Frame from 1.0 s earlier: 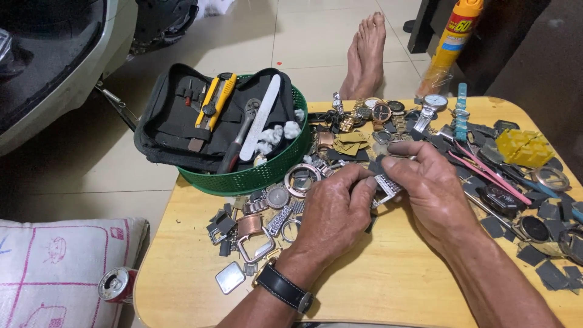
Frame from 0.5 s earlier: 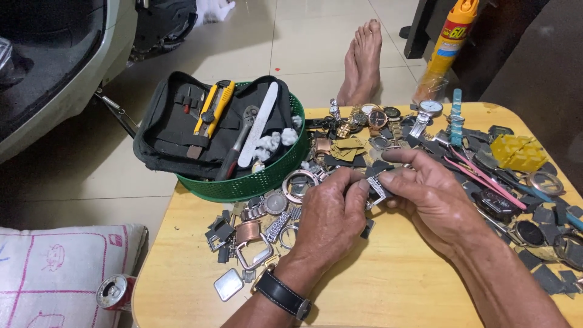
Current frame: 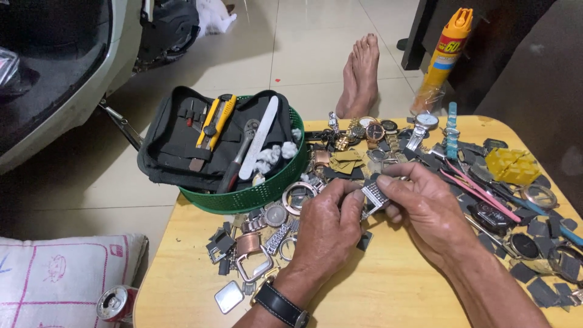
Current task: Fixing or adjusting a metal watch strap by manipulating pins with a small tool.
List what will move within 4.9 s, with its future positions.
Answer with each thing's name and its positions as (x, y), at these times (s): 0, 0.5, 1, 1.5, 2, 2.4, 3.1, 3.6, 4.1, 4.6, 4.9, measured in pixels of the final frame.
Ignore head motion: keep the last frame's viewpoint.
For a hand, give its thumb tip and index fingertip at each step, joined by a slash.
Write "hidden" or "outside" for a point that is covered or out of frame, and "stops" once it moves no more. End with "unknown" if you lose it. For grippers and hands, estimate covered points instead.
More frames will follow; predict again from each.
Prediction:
small dark sandpaper piece: (374, 179) (370, 181) (375, 182) (370, 186) (367, 187) (368, 184) (371, 184) (377, 197) (376, 197) (368, 186) (369, 186)
left hand: (358, 198)/(364, 198) (363, 198)/(367, 203) (359, 197)/(363, 197) (361, 202)/(365, 207) (364, 204)/(367, 211) (355, 199)/(364, 199) (352, 195)/(358, 194) (352, 194)/(358, 191) (350, 193)/(356, 191) (356, 197)/(366, 196) (355, 197)/(367, 200)
right hand: (386, 183)/(382, 171) (378, 188)/(375, 172) (383, 188)/(380, 170) (381, 193)/(379, 169) (375, 187)/(378, 171) (372, 182)/(380, 166) (373, 185)/(380, 172) (369, 187)/(383, 167) (370, 186)/(383, 165) (369, 178)/(378, 171) (373, 184)/(380, 170)

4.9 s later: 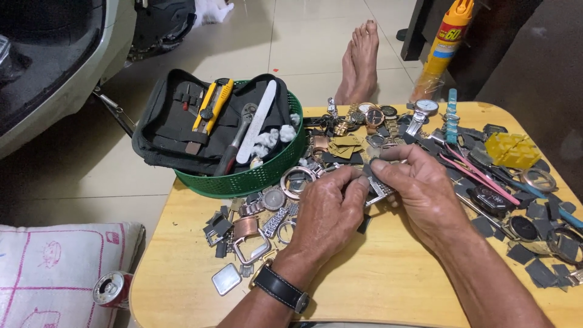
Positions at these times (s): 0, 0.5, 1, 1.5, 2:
small dark sandpaper piece: (369, 169) (369, 170) (371, 169) (379, 179) (381, 169)
left hand: (355, 180)/(368, 184) (357, 181)/(369, 186) (353, 179)/(366, 183) (348, 175)/(358, 175) (350, 175)/(356, 176)

